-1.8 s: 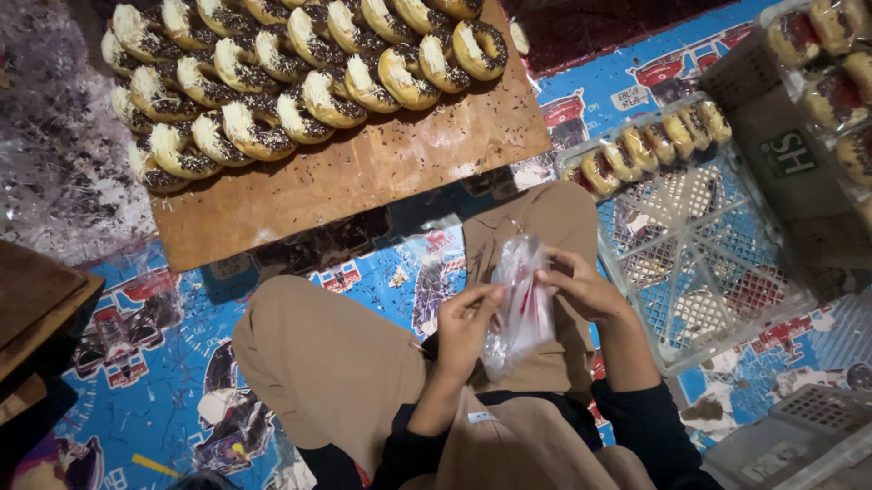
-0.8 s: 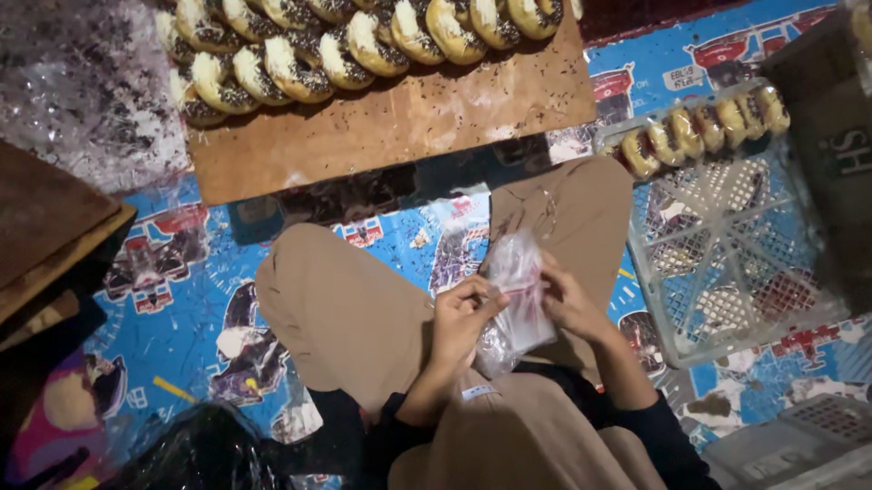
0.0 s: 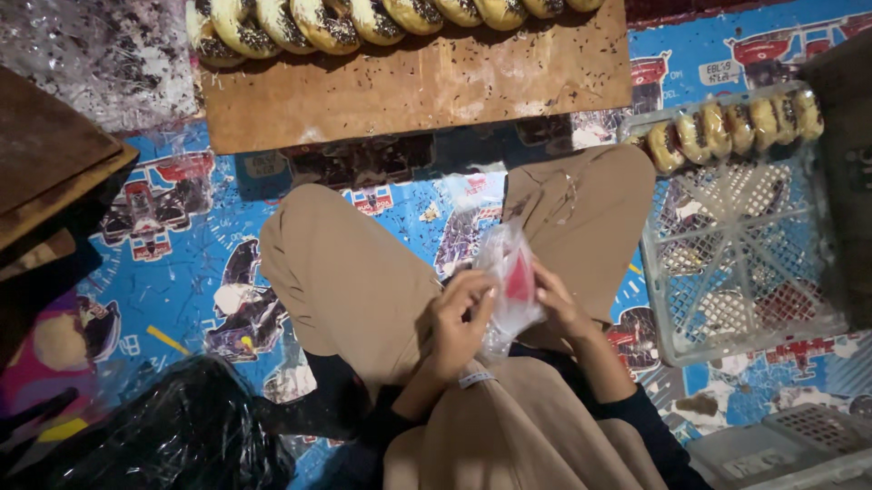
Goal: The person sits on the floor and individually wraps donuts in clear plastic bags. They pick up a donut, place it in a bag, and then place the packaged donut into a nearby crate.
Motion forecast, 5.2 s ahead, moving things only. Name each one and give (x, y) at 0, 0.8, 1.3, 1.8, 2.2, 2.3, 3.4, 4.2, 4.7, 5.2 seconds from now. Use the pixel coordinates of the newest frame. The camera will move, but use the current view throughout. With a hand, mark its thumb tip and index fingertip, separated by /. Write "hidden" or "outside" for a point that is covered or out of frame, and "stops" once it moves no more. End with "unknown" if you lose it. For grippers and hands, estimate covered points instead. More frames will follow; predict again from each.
large clear plastic packet: (507, 289) (501, 290) (503, 286) (504, 286) (503, 282) (503, 282) (529, 272) (682, 236) (779, 273) (766, 270)
stack of small clear bags with red logos: (518, 282) (511, 286) (514, 278) (519, 281) (517, 281) (517, 277) (555, 319) (504, 280) (584, 274) (600, 280)
left hand: (494, 295)/(494, 279) (501, 298)/(491, 293) (497, 300)/(496, 295) (484, 299)/(495, 281) (504, 301)/(483, 257) (497, 297)/(475, 254) (516, 348)/(514, 344) (470, 266)/(469, 252) (608, 322)/(610, 311) (583, 264)/(589, 255)
right hand: (539, 296)/(515, 251) (503, 346)/(520, 249) (490, 319)/(509, 245) (502, 315)/(510, 253) (491, 303)/(501, 253) (499, 294)/(497, 269) (540, 267)/(535, 249) (710, 244)/(719, 223) (830, 282)/(836, 275) (812, 277)/(817, 269)

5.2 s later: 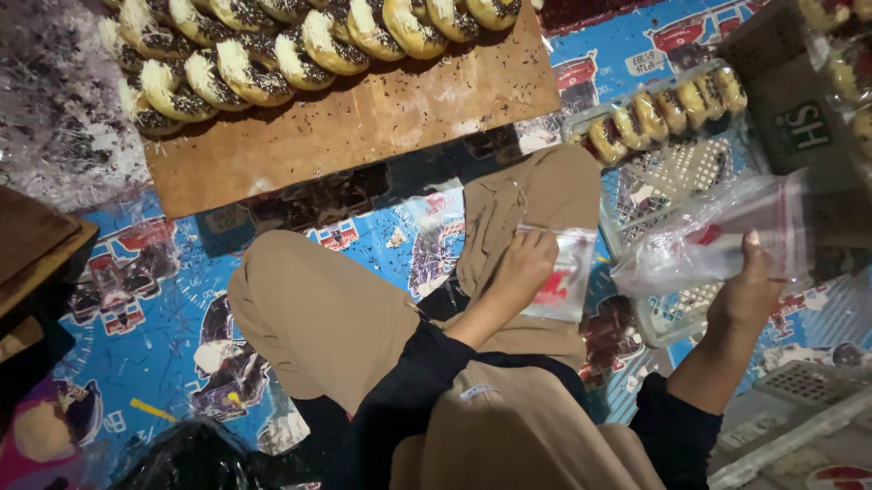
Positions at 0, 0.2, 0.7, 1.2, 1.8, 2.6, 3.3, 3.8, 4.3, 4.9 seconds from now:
large clear plastic packet: (715, 237) (711, 237) (714, 235) (716, 235) (640, 239) (508, 263) (513, 282) (509, 268) (498, 265) (489, 276)
stack of small clear bags with red logos: (556, 275) (556, 276) (549, 270) (432, 217) (427, 195) stops
left hand: (544, 261)/(549, 251) (545, 263)/(549, 248) (532, 275)/(507, 264) (420, 232)/(411, 233) (487, 207)/(482, 199) (500, 279)/(481, 248) (498, 296)/(505, 273) (491, 287)/(492, 280) (482, 284)/(481, 273) (480, 283)/(470, 280)
right hand: (756, 237)/(761, 227) (749, 235)/(746, 229) (751, 234)/(757, 223) (755, 233)/(760, 221) (670, 235)/(670, 215) (538, 255)/(535, 214) (539, 265)/(533, 248) (541, 252)/(533, 231) (518, 251)/(527, 238) (510, 271)/(507, 256)

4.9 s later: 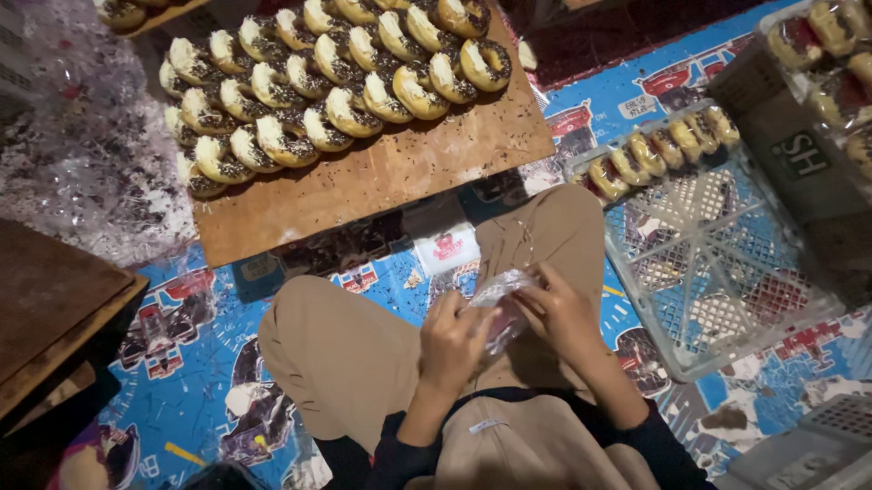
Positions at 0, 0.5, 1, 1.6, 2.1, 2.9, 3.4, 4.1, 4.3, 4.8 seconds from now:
large clear plastic packet: (501, 308) (497, 313) (494, 316) (486, 324) (482, 336) (597, 187) (593, 61) stops
left hand: (492, 314)/(482, 312) (459, 337)/(472, 320) (460, 341)/(468, 324) (454, 348)/(453, 345) (448, 348)/(453, 336) (328, 341)/(334, 331) (345, 319)/(292, 314) (431, 300)/(415, 278) (429, 297)/(412, 277) (448, 266)/(456, 258)
right hand: (521, 302)/(517, 288) (531, 303)/(531, 287) (523, 315)/(519, 301) (520, 315)/(513, 301) (507, 334)/(505, 316) (654, 181)/(655, 173) (498, 189)/(502, 187) (429, 240)/(423, 227) (428, 234)/(424, 226) (450, 280)/(440, 261)

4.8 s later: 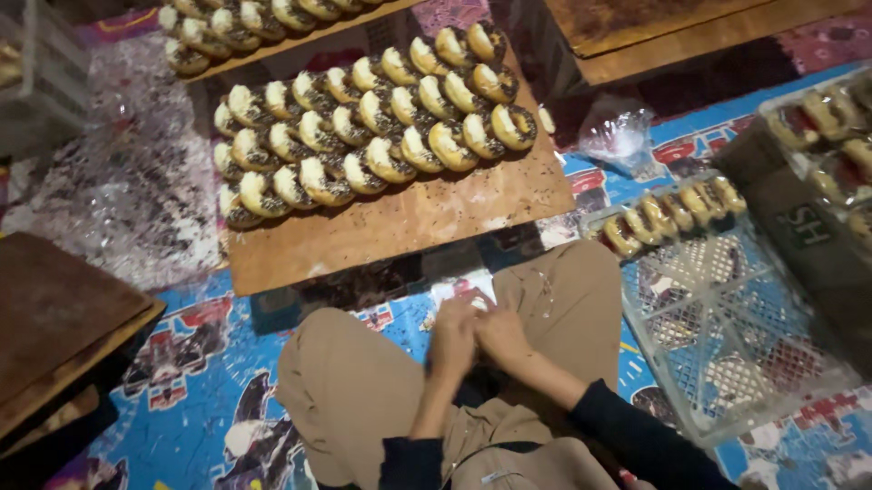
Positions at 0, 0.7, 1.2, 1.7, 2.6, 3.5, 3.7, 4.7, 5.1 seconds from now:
chocolate sprinkle and cheese donut: (514, 127) (514, 128) (531, 184) (523, 195) (430, 313) (494, 408) (489, 413) (428, 390) (373, 364)
small clear bag with red logo: (462, 295) (384, 327) (388, 317) (404, 324) (422, 318) (485, 415) (483, 422) (424, 390) (372, 369)
left hand: (470, 316)/(478, 308) (367, 325)/(372, 315) (360, 323)/(371, 311) (367, 329)/(397, 307) (406, 320)/(425, 272) (466, 362)/(469, 359) (464, 371)/(457, 377) (391, 358)/(401, 353) (337, 351)/(337, 353)
right hand: (472, 330)/(462, 310) (485, 142)/(541, 117) (522, 206)/(563, 140) (498, 210)/(546, 187) (455, 344)/(465, 299) (470, 371)/(454, 351) (473, 374)/(460, 355) (435, 354)/(424, 336) (404, 319)/(401, 322)

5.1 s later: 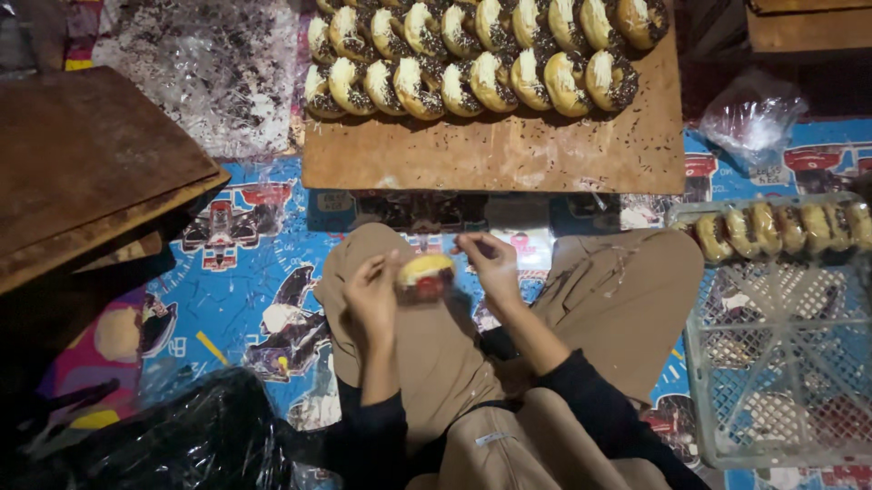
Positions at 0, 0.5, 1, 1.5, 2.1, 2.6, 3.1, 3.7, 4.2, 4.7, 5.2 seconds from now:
chocolate sprinkle and cheese donut: (426, 276) (422, 260) (450, 221) (453, 214) stops
chocolate sprinkle and cheese donut: (610, 82) (610, 82) (610, 82) (610, 82) (615, 63) (630, 131) (500, 239) (481, 235) (482, 229) (534, 307) (524, 325)
small clear bag with red logo: (428, 280) (423, 265) (450, 222) (453, 215) stops
small clear bag with red logo: hidden hidden hidden (601, 230) (444, 229) (443, 239) (446, 217) (465, 215) (485, 232) (535, 304) (528, 324)
left hand: (394, 253)/(391, 255) (393, 257)/(384, 268) (442, 224)/(421, 213) (591, 290)/(596, 268) (399, 232)/(437, 211) (396, 238)/(430, 220) (407, 220)/(436, 187) (440, 238)/(460, 172) (473, 252)/(501, 187) (488, 247)/(514, 237) (499, 277)/(498, 273)
right hand: (463, 242)/(458, 245) (486, 233)/(494, 232) (511, 207)/(518, 204) (563, 244)/(571, 212) (585, 64)/(668, 39) (597, 162)/(671, 132) (507, 267)/(536, 227) (494, 266)/(512, 207) (514, 261)/(527, 228) (530, 276)/(524, 255) (518, 277)/(513, 258)

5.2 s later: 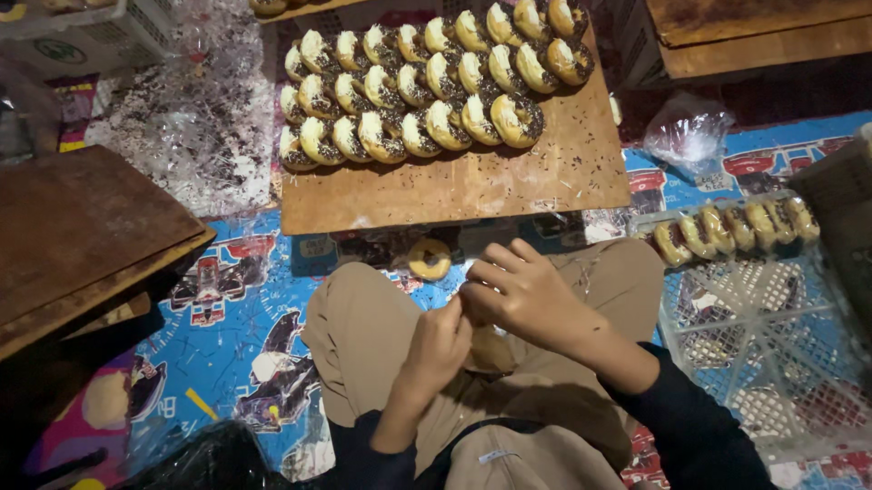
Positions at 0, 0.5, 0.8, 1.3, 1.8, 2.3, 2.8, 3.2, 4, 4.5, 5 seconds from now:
chocolate sprinkle and cheese donut: (486, 350) (394, 278) (412, 339) (407, 337) (379, 315) (428, 264) (428, 249) (428, 249) (428, 249) hidden hidden
chocolate sprinkle and cheese donut: (516, 120) (516, 120) (516, 120) (516, 120) (516, 120) (516, 120) (516, 120) (516, 120) (546, 157) (471, 277) (421, 255)
small clear bag with red logo: (485, 346) (393, 278) (413, 339) (409, 338) (380, 318) (428, 265) (428, 251) (428, 251) (428, 251) hidden hidden
small clear bag with red logo: hidden hidden hidden hidden hidden hidden (498, 266) (479, 268) (392, 261) (409, 260) (412, 252)
left hand: (467, 310)/(467, 306) (399, 296)/(383, 264) (385, 301)/(386, 290) (375, 311)/(386, 309) (355, 330)/(351, 339) (410, 261)/(398, 262) (489, 266)/(468, 243) (466, 265)/(463, 232) (357, 256)/(383, 243) (373, 266)/(412, 231) (398, 263)/(409, 220)
right hand: (480, 306)/(471, 288) (453, 328)/(455, 262) (430, 304)/(411, 292) (429, 284)/(409, 294) (412, 311)/(411, 327) (497, 249)/(505, 246) (500, 281)/(500, 277) (489, 287)/(484, 247) (534, 191)/(588, 136) (477, 301)/(536, 224) (430, 293)/(483, 216)

